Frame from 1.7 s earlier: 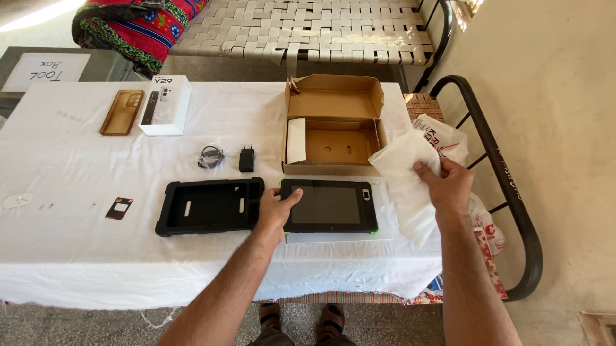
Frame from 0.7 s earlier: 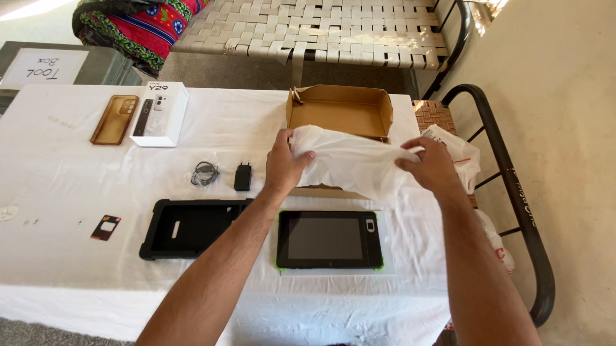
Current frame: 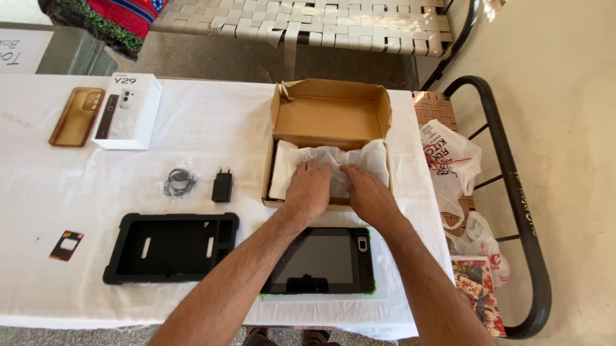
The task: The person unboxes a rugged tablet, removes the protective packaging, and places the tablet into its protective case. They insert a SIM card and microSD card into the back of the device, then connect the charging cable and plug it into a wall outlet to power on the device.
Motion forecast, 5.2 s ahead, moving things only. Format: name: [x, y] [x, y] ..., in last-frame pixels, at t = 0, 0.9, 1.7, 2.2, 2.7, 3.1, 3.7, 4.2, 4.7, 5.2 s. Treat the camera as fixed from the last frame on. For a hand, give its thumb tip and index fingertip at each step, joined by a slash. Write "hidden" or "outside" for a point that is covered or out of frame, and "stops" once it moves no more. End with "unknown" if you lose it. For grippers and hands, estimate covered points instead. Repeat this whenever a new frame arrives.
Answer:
white plastic wrapping sleeve: [332, 165] [333, 171] [335, 178] stops
black and green rugged tablet: [320, 260] [320, 260] [320, 260] [319, 256] [296, 247] [254, 252] [240, 285] [258, 264] [252, 217] [256, 243]
left hand: [319, 188]/[322, 174] [307, 192]/[304, 158] [318, 244]/[316, 230] [281, 259]/[263, 228] [237, 244]/[241, 220] [170, 244]/[200, 222] [168, 282]/[153, 197] [219, 274]/[222, 242] [210, 257]/[196, 226] [204, 246]/[200, 226]
right hand: [350, 185]/[343, 165] [361, 186]/[354, 168] [369, 242]/[376, 214] [360, 254]/[372, 235] [359, 249]/[357, 226] [345, 247]/[327, 235] [313, 273]/[310, 215] [314, 245]/[317, 213] [267, 254]/[278, 215] [303, 236]/[298, 213]

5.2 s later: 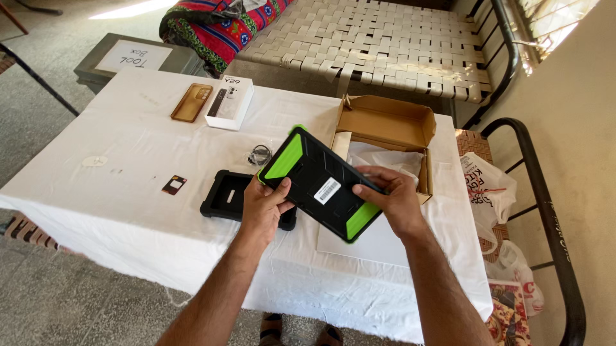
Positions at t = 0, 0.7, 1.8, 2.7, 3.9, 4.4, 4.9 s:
black and green rugged tablet: [324, 185] [295, 197] [355, 216] stops
left hand: [289, 179]/[285, 169] [265, 200]/[258, 188] [381, 217]/[375, 200] [376, 223]/[377, 198] [377, 209]/[373, 199] [375, 212]/[379, 196] [375, 213]/[378, 195]
right hand: [359, 186]/[357, 171] [335, 188]/[338, 171] [387, 218]/[393, 206] [386, 217]/[392, 205] [391, 213]/[398, 200] stops

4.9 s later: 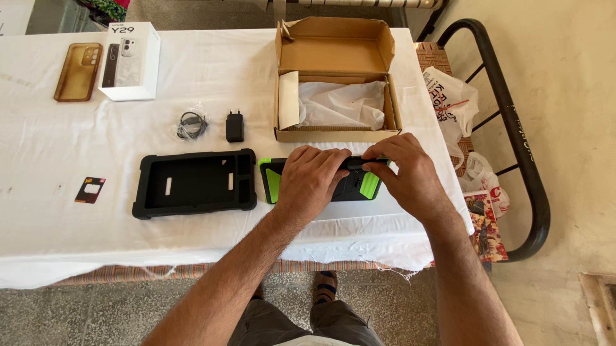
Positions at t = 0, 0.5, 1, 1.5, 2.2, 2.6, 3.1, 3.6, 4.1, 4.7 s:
small black slot cover: [364, 161] [363, 163] [391, 156] [383, 182] [388, 177] stops
small white SIM card: hidden hidden hidden hidden hidden hidden [46, 172] [31, 171] [87, 147] [343, 157]
left hand: [346, 174]/[346, 153] [347, 174]/[346, 155] [345, 166]/[345, 150] [341, 167]/[341, 154] [282, 160]/[275, 139] [92, 207]/[75, 189] [42, 187]/[30, 170] [36, 171]/[31, 165] [71, 145]/[73, 125] [335, 188]/[324, 147]
right hand: [367, 168]/[370, 156] [362, 169]/[363, 158] [400, 163]/[396, 155] [394, 187]/[398, 183] [347, 163]/[356, 148] [175, 175]/[175, 156] [63, 183]/[67, 162] [65, 180]/[72, 162] [102, 154]/[104, 133] [345, 160]/[347, 153]

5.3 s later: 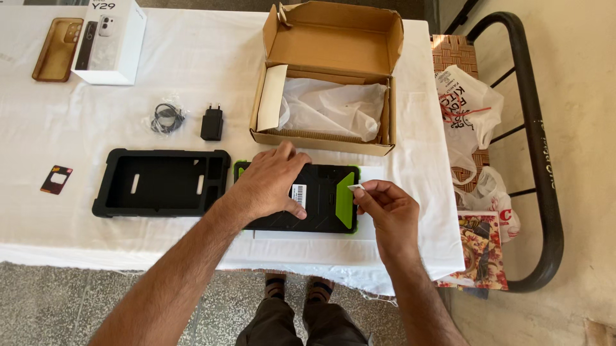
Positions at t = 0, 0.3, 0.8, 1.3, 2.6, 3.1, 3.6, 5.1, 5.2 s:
black and green rugged tablet: [297, 197] [296, 202] [293, 207] [291, 209] [292, 212] [301, 200] [303, 201] [292, 195] [292, 195]
small white SIM card: [356, 188] [366, 203] [386, 222] [362, 207] [333, 176] stops
black and red SIM holder card: [57, 180] [57, 180] [57, 180] [57, 180] [57, 180] [57, 180] [57, 180] [66, 174] [68, 167]
left hand: [301, 223]/[305, 160] [306, 224]/[308, 168] [308, 218]/[316, 180] [309, 217]/[317, 185] [311, 224]/[315, 186] [310, 208]/[309, 167] [313, 205]/[310, 167] [40, 199]/[25, 175] [48, 194]/[34, 170]
right hand: [359, 193]/[361, 188] [369, 209]/[371, 203] [382, 226]/[384, 220] [357, 209]/[361, 200] [339, 212]/[341, 193] [349, 186]/[364, 167] [342, 185]/[359, 167] [59, 186]/[66, 162] [59, 180]/[67, 156]

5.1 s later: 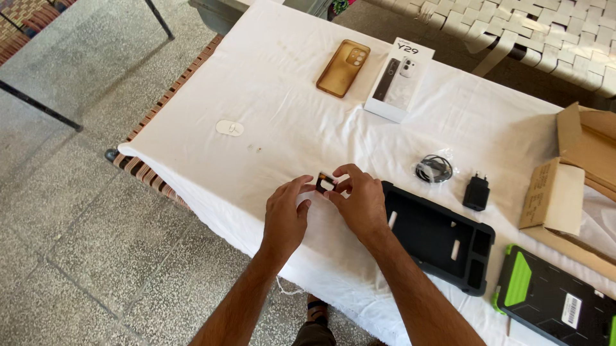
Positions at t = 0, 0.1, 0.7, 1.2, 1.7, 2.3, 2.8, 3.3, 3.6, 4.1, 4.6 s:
black and green rugged tablet: [566, 306] [566, 306] [566, 306] [567, 323] [598, 335] [605, 336] [605, 335] [604, 335] [598, 332] [579, 323] [579, 322]
black and red SIM holder card: [326, 185] [341, 183] outside outside outside outside outside outside outside outside outside
left hand: [307, 201]/[309, 177] [321, 201]/[321, 177] outside/[584, 295] outside/[580, 281] outside outside outside outside outside [561, 345]/[610, 294] [561, 345]/[607, 294]
right hand: [324, 196]/[336, 176] [338, 194]/[349, 174] [599, 320]/[604, 313] outside outside outside outside outside outside outside outside

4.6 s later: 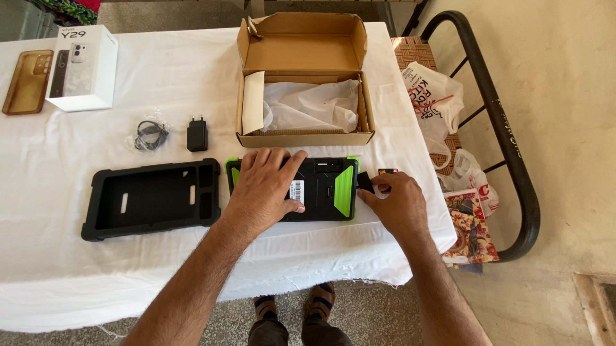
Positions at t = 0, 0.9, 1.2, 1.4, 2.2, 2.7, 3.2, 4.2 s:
small black slot cover: [365, 183] [326, 164] [326, 161] [327, 161] [328, 165] [331, 170] [324, 172] hidden
left hand: [301, 215]/[303, 154] [302, 215]/[305, 155] [302, 215]/[305, 154] [302, 213]/[306, 155] [304, 214]/[306, 156] [328, 182]/[315, 165] [326, 182]/[315, 163] [298, 202]/[296, 190]
right hand: [361, 195]/[374, 186] [337, 168]/[337, 150] [336, 168]/[336, 152] [335, 169]/[336, 153] [338, 173]/[340, 152] [340, 179]/[346, 164] [336, 184]/[336, 170] [382, 161]/[355, 167]

